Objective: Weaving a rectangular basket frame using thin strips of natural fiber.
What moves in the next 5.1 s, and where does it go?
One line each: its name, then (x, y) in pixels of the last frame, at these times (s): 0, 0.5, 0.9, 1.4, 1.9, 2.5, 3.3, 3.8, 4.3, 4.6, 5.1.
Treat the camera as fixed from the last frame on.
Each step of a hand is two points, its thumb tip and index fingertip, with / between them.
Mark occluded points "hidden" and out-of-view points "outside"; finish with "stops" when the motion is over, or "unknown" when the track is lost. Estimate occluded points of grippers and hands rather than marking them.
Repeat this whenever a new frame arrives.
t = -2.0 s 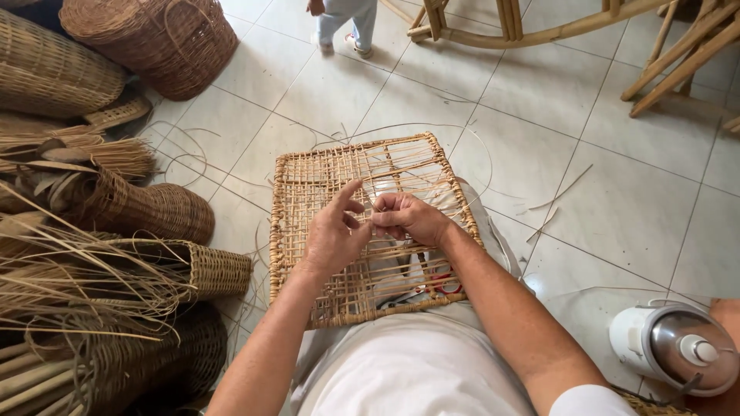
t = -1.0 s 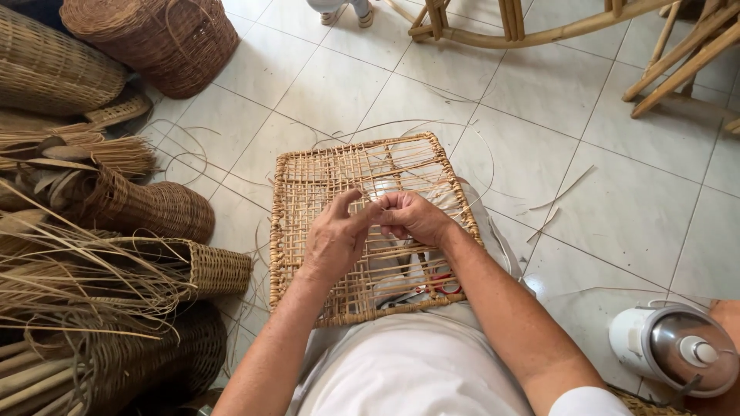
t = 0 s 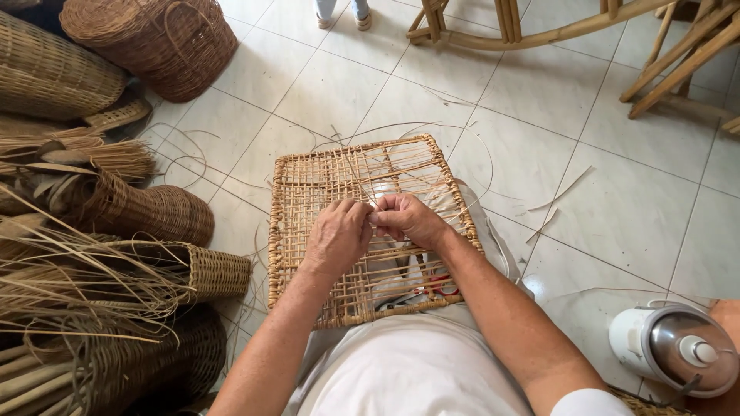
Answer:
thin natural fiber strip: (371, 203) (364, 211) (369, 203) (376, 208) (378, 209) (366, 218) (385, 224) (402, 221) (404, 229) stops
left hand: (366, 223)/(371, 214) (363, 224)/(361, 223) (362, 219)/(365, 217) (365, 217)/(364, 212) (366, 234)/(373, 227) (358, 229)/(359, 226) (378, 250)/(377, 248) (387, 215)/(387, 232) (397, 223)/(393, 233) (396, 223)/(392, 233) (399, 233)/(393, 238)
right hand: (371, 219)/(375, 218) (367, 222)/(366, 215) (371, 217)/(373, 217) (375, 205)/(379, 217) (374, 209)/(379, 222) (368, 220)/(365, 224) (373, 224)/(380, 239) (396, 227)/(398, 244) (400, 242)/(402, 257) (400, 241)/(400, 257) (399, 247)/(399, 252)

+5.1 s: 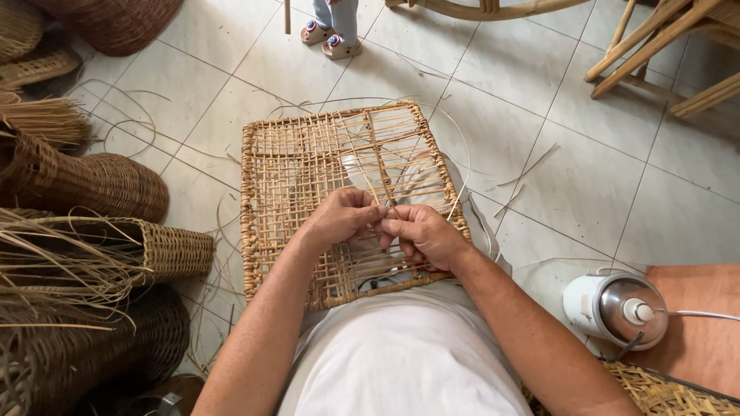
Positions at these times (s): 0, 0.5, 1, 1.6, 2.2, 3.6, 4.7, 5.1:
thin natural fiber strip: (385, 210) (385, 212) (384, 220) (384, 227) (415, 238) (387, 226) (377, 229) (374, 225)
left hand: (382, 211)/(375, 216) (382, 215)/(377, 220) (382, 215)/(375, 220) (380, 231)/(383, 218) (373, 231)/(374, 220) (374, 234)/(373, 221) (372, 235)/(369, 220) (369, 229)/(365, 218)
right hand: (383, 226)/(383, 231) (377, 223)/(381, 239) (380, 229)/(385, 247) (387, 233)/(380, 233) (464, 264)/(449, 268) (396, 215)/(391, 226) (388, 228)/(381, 233) (380, 223)/(374, 232)

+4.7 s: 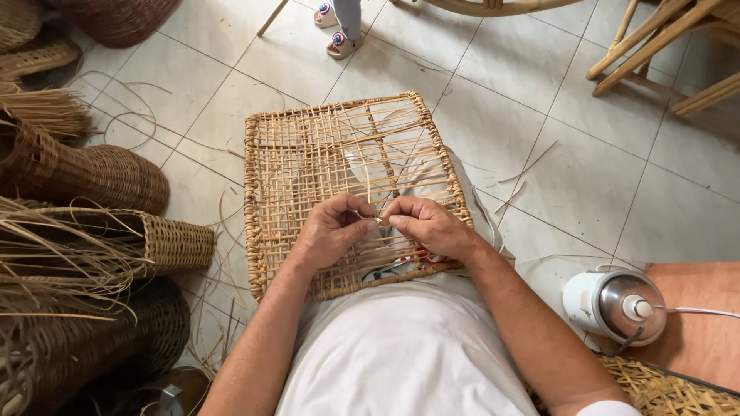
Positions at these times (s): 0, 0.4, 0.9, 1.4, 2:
thin natural fiber strip: (380, 220) (378, 215) (374, 212) (372, 207) (374, 182)
left hand: (375, 226)/(372, 211) (373, 219)/(369, 209) (369, 218)/(363, 209) (365, 210)/(362, 200) (368, 178)/(368, 168)
right hand: (392, 219)/(385, 224) (384, 213)/(378, 223) (380, 213)/(378, 225) (384, 209)/(380, 223) (381, 183)/(376, 193)

